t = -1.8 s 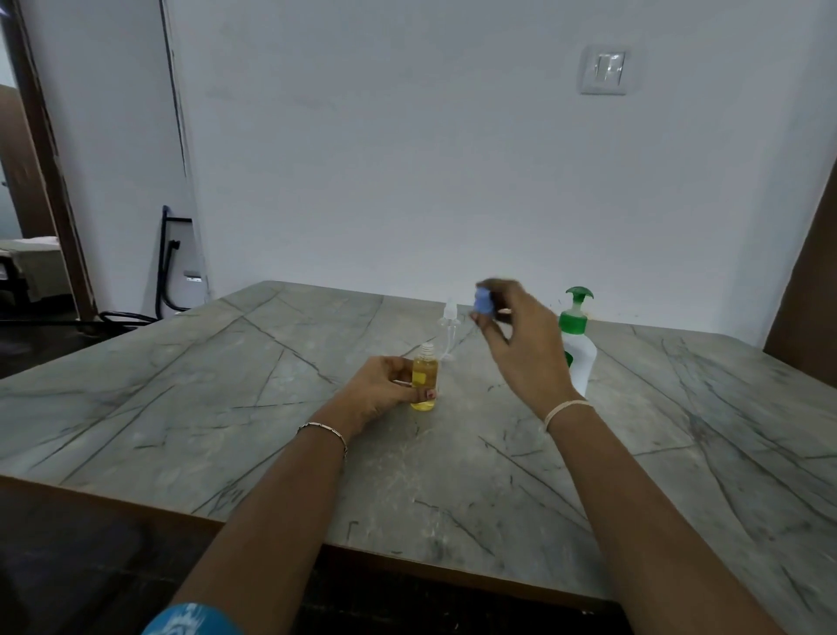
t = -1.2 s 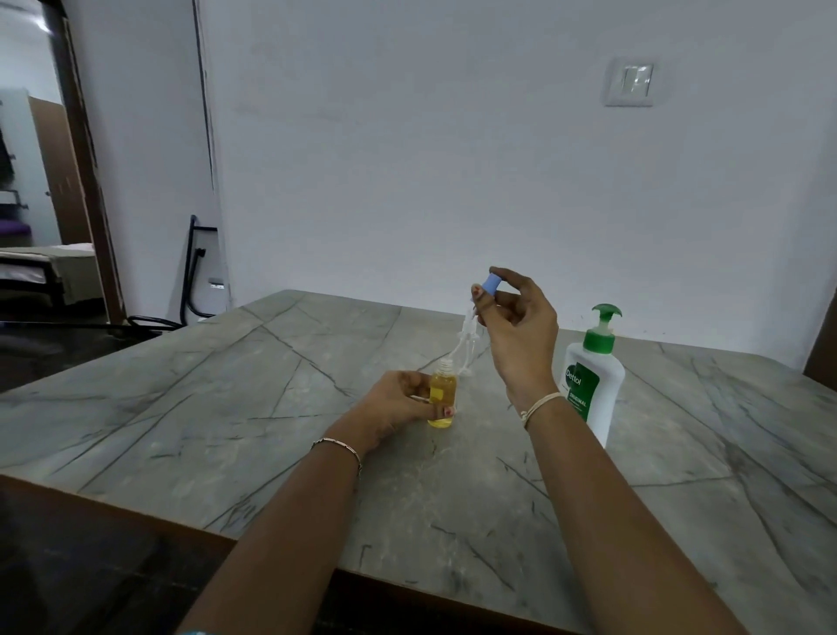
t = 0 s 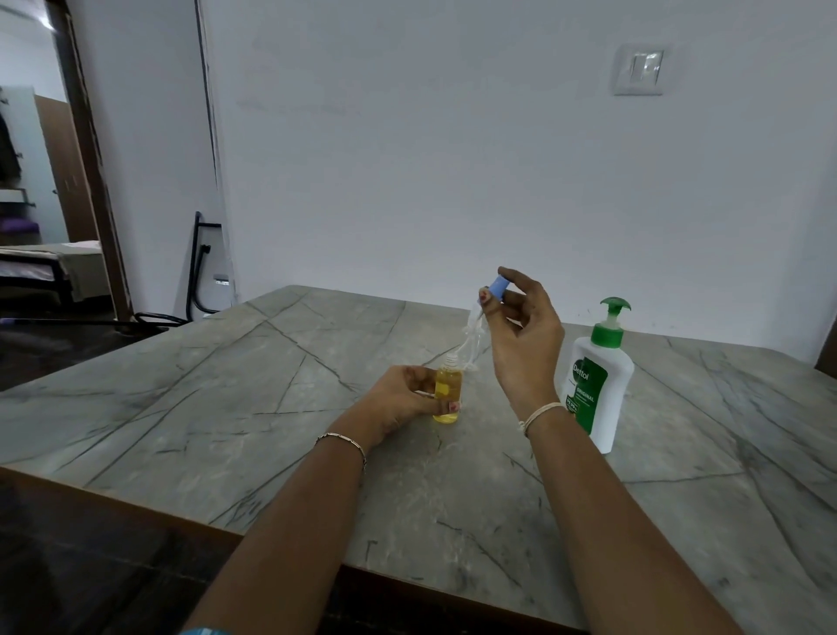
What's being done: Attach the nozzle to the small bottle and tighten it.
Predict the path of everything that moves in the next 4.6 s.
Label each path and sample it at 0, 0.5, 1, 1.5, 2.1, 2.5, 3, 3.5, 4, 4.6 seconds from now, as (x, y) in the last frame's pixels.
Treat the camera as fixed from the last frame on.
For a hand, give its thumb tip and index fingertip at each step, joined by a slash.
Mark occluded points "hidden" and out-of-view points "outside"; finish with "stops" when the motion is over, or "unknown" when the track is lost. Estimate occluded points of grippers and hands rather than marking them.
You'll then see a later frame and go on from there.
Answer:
blue spray nozzle: (497, 288) (450, 340) (451, 349) (451, 352) (450, 354) (451, 351) stops
left hand: (458, 407)/(449, 384) (457, 406)/(448, 384) (460, 395)/(448, 372) (457, 399)/(450, 377) (459, 397)/(449, 374) (460, 396)/(453, 376) (462, 396)/(452, 377) (458, 397)/(454, 381) (457, 392)/(447, 366) (455, 387)/(446, 362)
right hand: (485, 292)/(502, 271) (442, 345)/(442, 326) (445, 348)/(444, 332) (444, 337)/(460, 347) (475, 351)/(456, 335) (443, 357)/(446, 339) (448, 354)/(446, 341) (443, 362)/(438, 346) (442, 351)/(446, 335) (448, 349)/(453, 331)

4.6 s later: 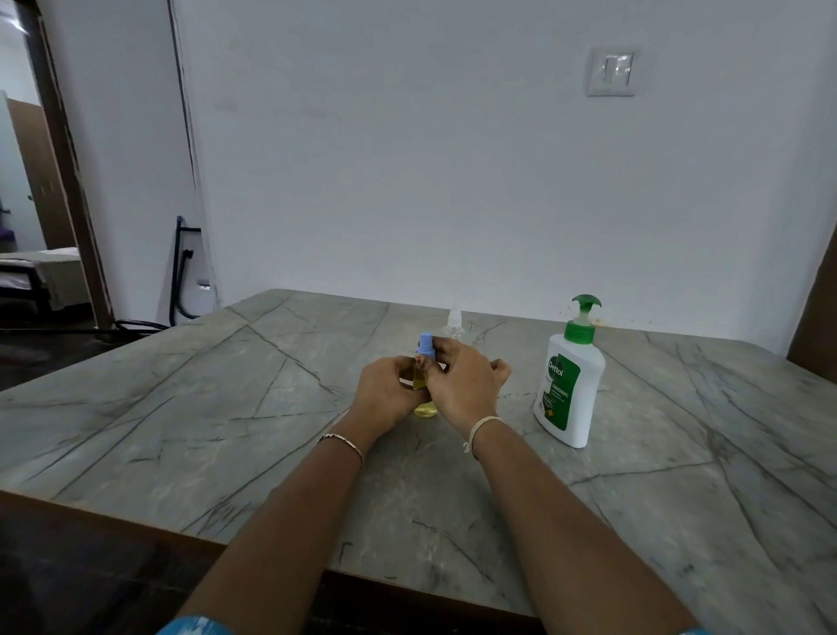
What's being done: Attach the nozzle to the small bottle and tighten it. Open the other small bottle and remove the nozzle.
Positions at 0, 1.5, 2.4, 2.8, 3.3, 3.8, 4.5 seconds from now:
small bottle of yellow liquid: (422, 390) (378, 367) stops
blue spray nozzle: (426, 347) (379, 331) stops
small clear bottle: (452, 334) (452, 334) (447, 335) (452, 346) (452, 408) (443, 414) (439, 404)
white spray nozzle: (454, 318) (454, 318) (455, 316) (459, 321) (459, 354) (447, 360) (451, 354)
left hand: (433, 387)/(425, 363) (399, 364)/(373, 349) (404, 380)/(375, 349) (402, 381)/(359, 353) (430, 418)/(396, 377) (466, 414)/(443, 381) (471, 405)/(449, 387)
right hand: (426, 350)/(431, 331) (457, 365)/(457, 350) (437, 345)/(462, 330) (441, 351)/(463, 338) (436, 392)/(462, 373) (431, 380)/(449, 372) (443, 361)/(456, 351)

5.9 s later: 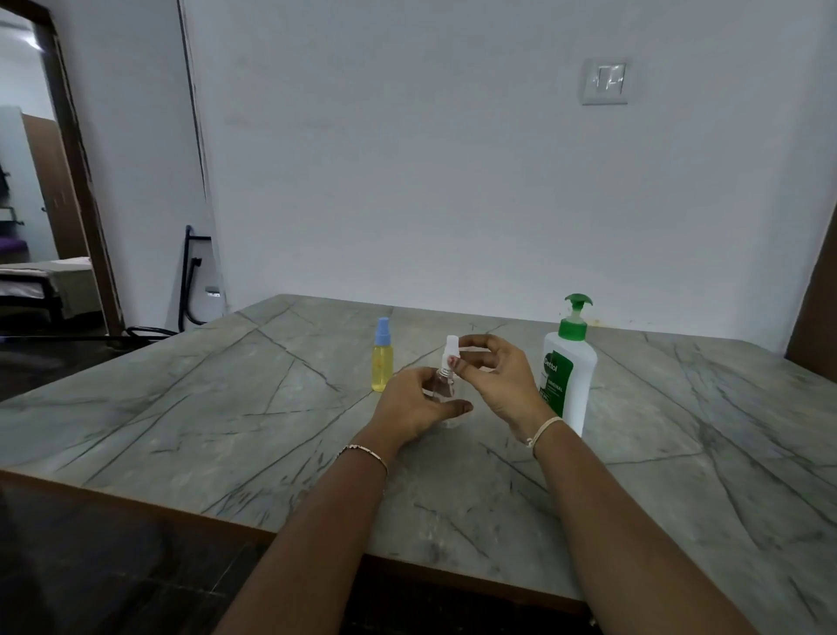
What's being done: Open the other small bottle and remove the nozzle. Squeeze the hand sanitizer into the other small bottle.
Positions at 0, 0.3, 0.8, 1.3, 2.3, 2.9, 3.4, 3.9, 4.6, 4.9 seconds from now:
white spray nozzle: (451, 352) (452, 353) (452, 351) (459, 338) (497, 390) (510, 405) (500, 417) stops
white sanitizer bottle with green pump: (568, 374) (568, 374) (568, 374) (568, 374) (568, 374) (568, 374) (568, 374) (564, 379) (562, 367) (534, 382)
left hand: (470, 404)/(452, 389) (469, 403)/(457, 376) (463, 406)/(456, 372) (471, 406)/(453, 389) (472, 407)/(451, 382) (473, 402)/(450, 373) stops
right hand: (448, 358)/(456, 341) (431, 363)/(441, 345) (427, 362)/(440, 343) (451, 345)/(460, 328) (491, 391)/(489, 383) (484, 397)/(499, 391) (544, 348)/(612, 307) (537, 366)/(551, 351) (527, 356)/(564, 325) (506, 387)/(530, 288)

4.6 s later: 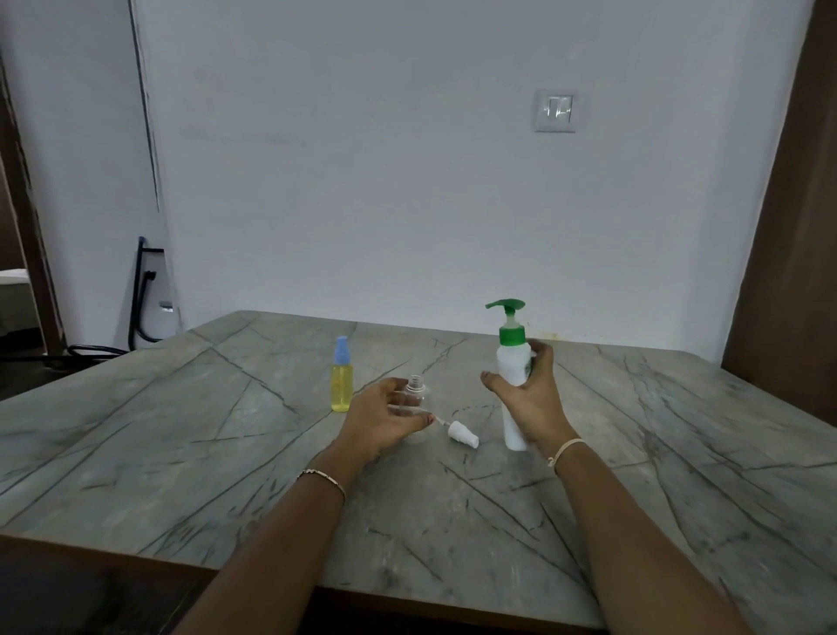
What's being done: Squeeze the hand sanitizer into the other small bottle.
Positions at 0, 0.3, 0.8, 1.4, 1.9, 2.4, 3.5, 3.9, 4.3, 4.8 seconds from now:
white sanitizer bottle with green pump: (515, 382) (486, 399) (493, 409) (491, 414) (487, 410) (487, 412) (492, 417) (490, 416) (492, 419) (490, 426)
left hand: (433, 416)/(416, 384) (432, 416)/(415, 387) (433, 417)/(415, 387) (433, 405)/(411, 380) (432, 409)/(415, 384) (434, 399)/(418, 381) stops
right hand: (483, 371)/(517, 341) (462, 403)/(482, 306) (461, 418)/(435, 335) (455, 424)/(428, 344) (452, 420)/(428, 349) (453, 418)/(426, 354) (452, 424)/(425, 344) (454, 420)/(430, 356) stops

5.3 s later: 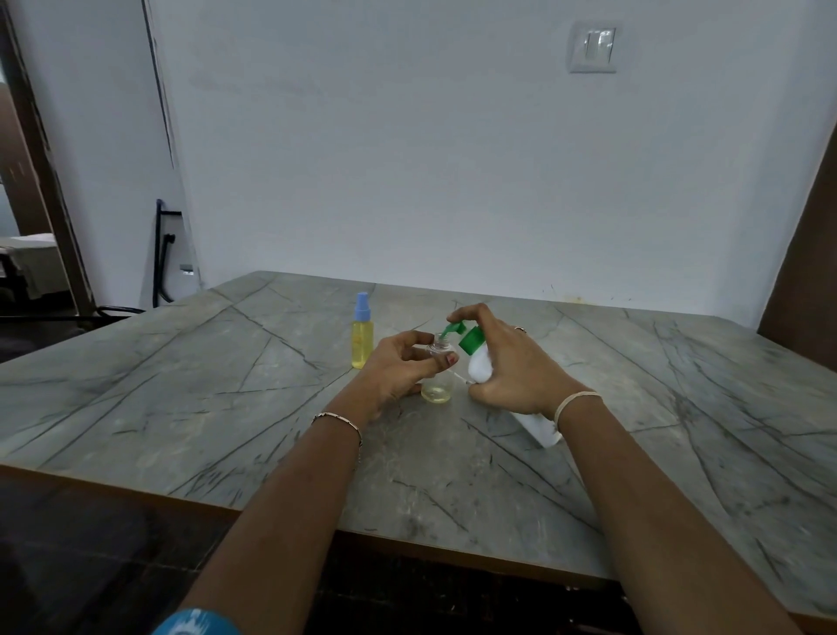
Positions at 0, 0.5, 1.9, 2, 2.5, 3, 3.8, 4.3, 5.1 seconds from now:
right hand: (468, 386)/(454, 322) (470, 388)/(443, 306) (470, 387)/(450, 317) (468, 385)/(451, 318) (468, 386)/(448, 316) stops

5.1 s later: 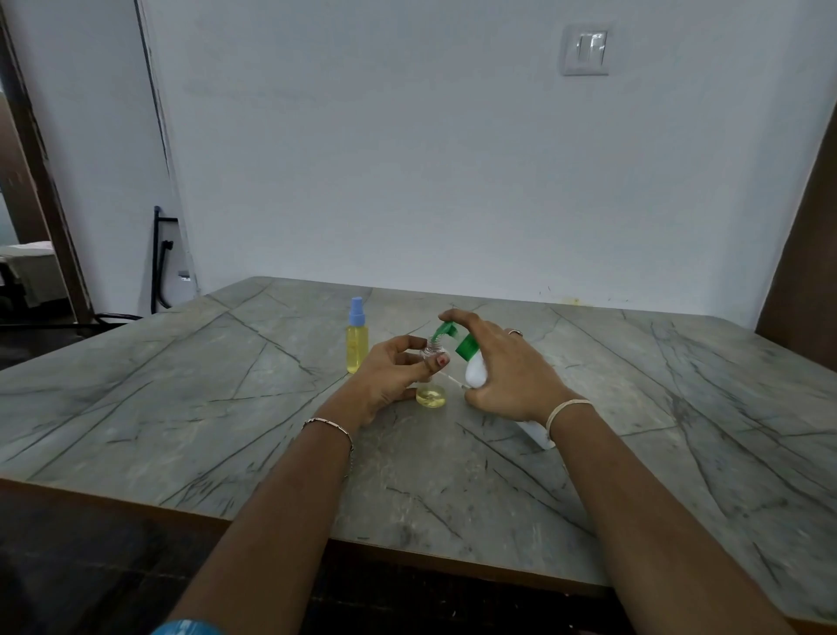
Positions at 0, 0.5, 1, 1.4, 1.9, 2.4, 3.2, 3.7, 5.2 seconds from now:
left hand: (447, 353)/(436, 343) (447, 353)/(436, 342) (449, 356)/(436, 343) (448, 354)/(435, 342) (448, 355)/(435, 342) (447, 355)/(436, 342) (447, 382)/(437, 346) (447, 382)/(437, 347) (442, 408)/(437, 343)

